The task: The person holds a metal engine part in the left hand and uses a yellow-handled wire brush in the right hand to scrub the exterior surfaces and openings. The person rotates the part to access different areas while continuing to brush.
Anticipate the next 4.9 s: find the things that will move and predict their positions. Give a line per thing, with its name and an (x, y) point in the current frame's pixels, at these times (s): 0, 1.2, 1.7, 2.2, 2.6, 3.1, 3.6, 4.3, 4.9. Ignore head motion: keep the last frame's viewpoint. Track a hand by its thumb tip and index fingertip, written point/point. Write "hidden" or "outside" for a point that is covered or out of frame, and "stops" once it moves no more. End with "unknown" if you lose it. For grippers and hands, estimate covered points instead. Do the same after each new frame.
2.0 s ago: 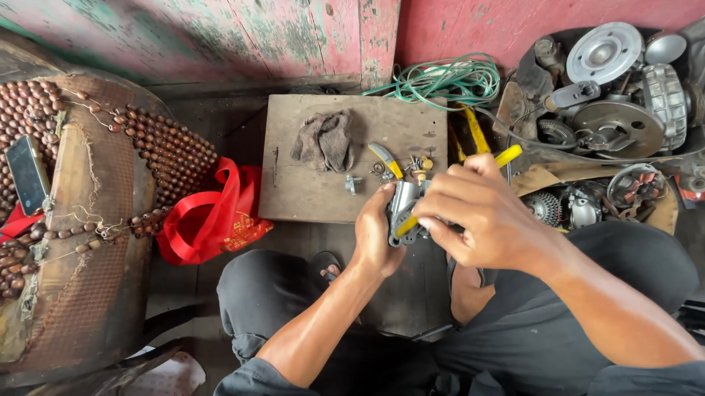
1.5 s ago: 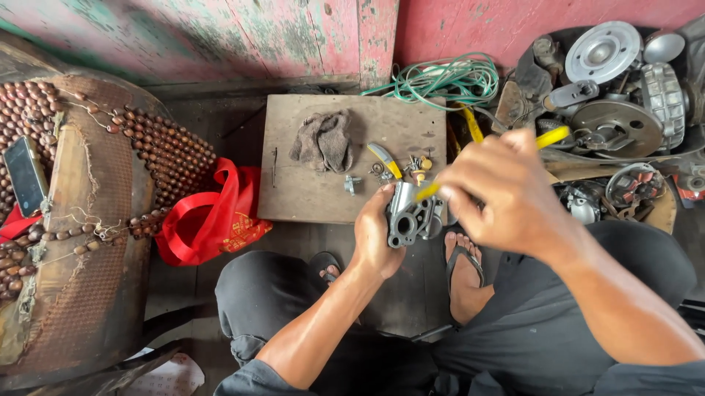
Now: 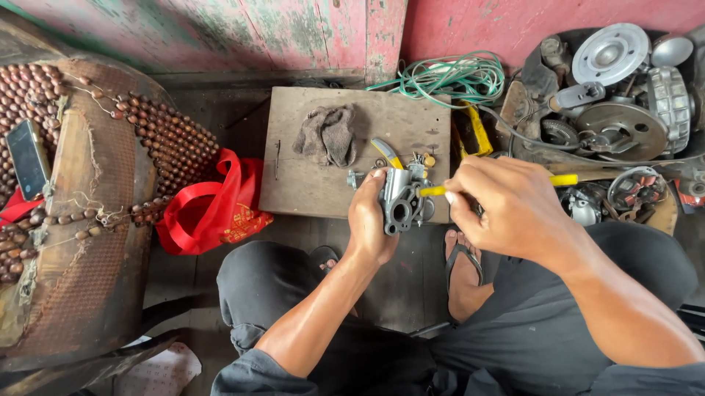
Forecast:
yellow-handled wire brush: (493, 186) (473, 196) (467, 194) (471, 186) (476, 185) (484, 176) (466, 194) (496, 172) (498, 171)
left hand: (381, 174)/(399, 175) (381, 175)/(400, 176) (372, 175)/(392, 173) (363, 171)/(383, 175) (366, 168)/(388, 174) (375, 166)/(395, 175) (380, 167)/(399, 176) stops
right hand: (452, 190)/(462, 201) (436, 199)/(448, 216) (431, 198)/(441, 209) (435, 196)/(446, 205) (436, 191)/(448, 208) (444, 179)/(457, 200) (427, 202)/(445, 219) (457, 171)/(468, 192) (455, 171)/(468, 192)

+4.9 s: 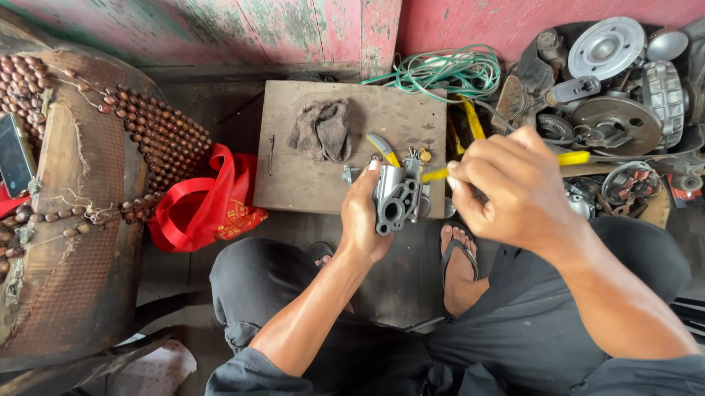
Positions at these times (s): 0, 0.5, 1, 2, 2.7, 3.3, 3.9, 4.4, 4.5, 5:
yellow-handled wire brush: (499, 168) (465, 201) (473, 199) (486, 186) (465, 206) (463, 207) (472, 193) (469, 199) (473, 193) (473, 187)
right hand: (455, 168)/(467, 188) (426, 212)/(442, 231) (431, 208)/(447, 229) (440, 189)/(457, 210) (422, 207)/(442, 230) (416, 212)/(436, 231) (429, 197)/(450, 218) (429, 205)/(442, 222) (432, 200)/(446, 216) (433, 189)/(449, 212)

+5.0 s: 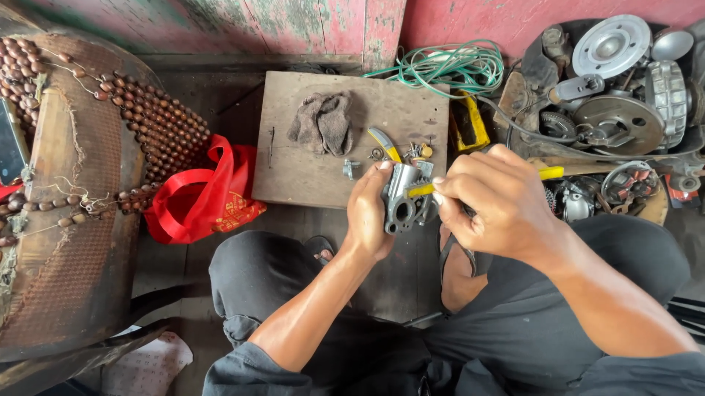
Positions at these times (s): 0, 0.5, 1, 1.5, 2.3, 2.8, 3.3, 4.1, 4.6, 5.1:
yellow-handled wire brush: (481, 183) (474, 196) (490, 183) (488, 183) (509, 175) (486, 188) (504, 177) (494, 177) (479, 183) (460, 198)
left hand: (387, 164)/(403, 172) (389, 167)/(402, 174) (390, 167)/(406, 171) (390, 167)/(405, 174) (388, 163)/(402, 176) (387, 161)/(405, 173) (384, 162)/(395, 177) (377, 156)/(392, 168) (377, 159)/(387, 174) (377, 158)/(386, 172)
right hand: (440, 185)/(455, 208) (430, 200)/(451, 224) (446, 182)/(458, 204) (444, 184)/(459, 207) (463, 172)/(470, 187) (437, 197)/(454, 209) (447, 189)/(463, 208) (450, 184)/(464, 202) (435, 196)/(442, 205) (418, 214)/(431, 227)

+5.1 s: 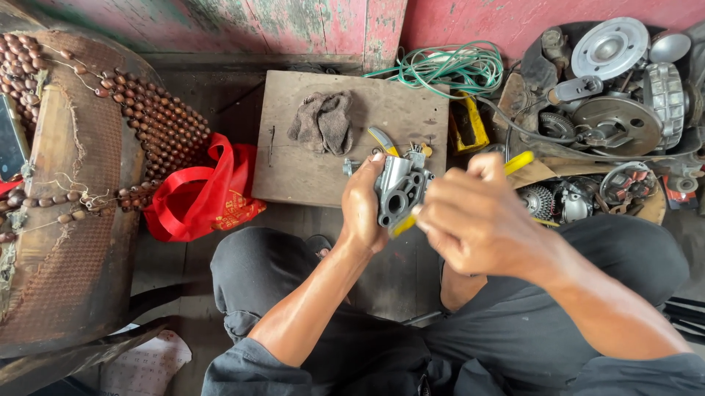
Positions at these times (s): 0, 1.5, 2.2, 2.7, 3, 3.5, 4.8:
silver metal carburetor body: (401, 190) (400, 188) (399, 187) (399, 189) (395, 190) (387, 185) (390, 190)
yellow-handled wire brush: (462, 195) (476, 184) (454, 211) (455, 211) (454, 211) (450, 211) (477, 193)
left hand: (379, 156)/(387, 170) (373, 155)/(386, 167) (371, 158)/(390, 159) (369, 158)/(389, 160) (368, 159)/(386, 162) (355, 153)/(377, 155) (363, 160)/(383, 162)
right hand: (420, 211)/(432, 223) (437, 193)/(443, 203) (419, 216)/(435, 236) (420, 213)/(435, 234) (417, 214)/(430, 234) (413, 216)/(427, 234) (439, 192)/(449, 212)

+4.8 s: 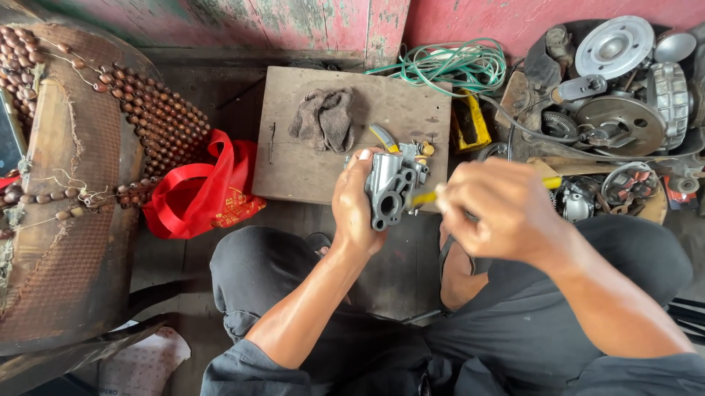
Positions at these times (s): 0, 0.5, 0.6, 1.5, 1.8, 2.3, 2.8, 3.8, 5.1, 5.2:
silver metal carburetor body: (392, 189) (392, 189) (394, 189) (396, 189) (400, 192) (406, 195) (404, 198) (412, 200) stops
yellow-handled wire brush: (481, 192) (478, 199) (486, 190) (496, 170) (500, 164) (478, 189) (516, 156) (496, 176) (505, 172) (477, 193)
left hand: (366, 159)/(385, 161) (368, 156)/(389, 160) (371, 156)/(392, 160) (378, 156)/(396, 162) (381, 156)/(398, 161) (386, 159)/(402, 165) (391, 160)/(411, 164) (395, 164)/(416, 171) (375, 165)/(412, 168) (377, 163)/(414, 169)
right hand: (443, 192)/(453, 212) (440, 200)/(452, 221) (447, 188)/(459, 207) (454, 178)/(461, 189) (452, 171)/(460, 182) (436, 201)/(446, 217) (477, 162)/(482, 171) (451, 188)/(460, 200) (459, 184)/(471, 199) (436, 208)/(446, 227)

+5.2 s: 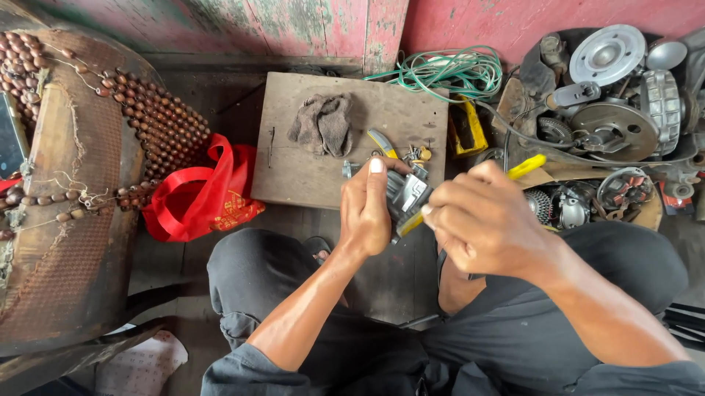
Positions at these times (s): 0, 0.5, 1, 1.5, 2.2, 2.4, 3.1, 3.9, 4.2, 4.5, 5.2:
silver metal carburetor body: (405, 201) (404, 200) (400, 199) (393, 198) (397, 199) (396, 200) (393, 201) (401, 205) (409, 198) (419, 178) (395, 194)
yellow-handled wire brush: (470, 196) (486, 186) (492, 178) (482, 182) (471, 191) (476, 187) (463, 168) (457, 192) (465, 187) (462, 214) (512, 186)
left hand: (372, 166)/(409, 172) (366, 165)/(406, 169) (354, 169)/(404, 168) (344, 173)/(397, 164) (363, 172)/(402, 165) (358, 171)/(401, 167) (339, 170)/(399, 169) (350, 172)/(410, 177) (352, 173)/(413, 165) (377, 154)/(436, 158) (370, 160)/(434, 164)
right hand: (430, 210)/(440, 228) (441, 199)/(452, 217) (450, 193)/(456, 207) (445, 195)/(449, 211) (432, 207)/(437, 223) (438, 204)/(443, 219) (447, 186)/(450, 151) (425, 205)/(424, 191) (434, 191)/(429, 188) (429, 209)/(433, 204) (498, 197)/(523, 170)

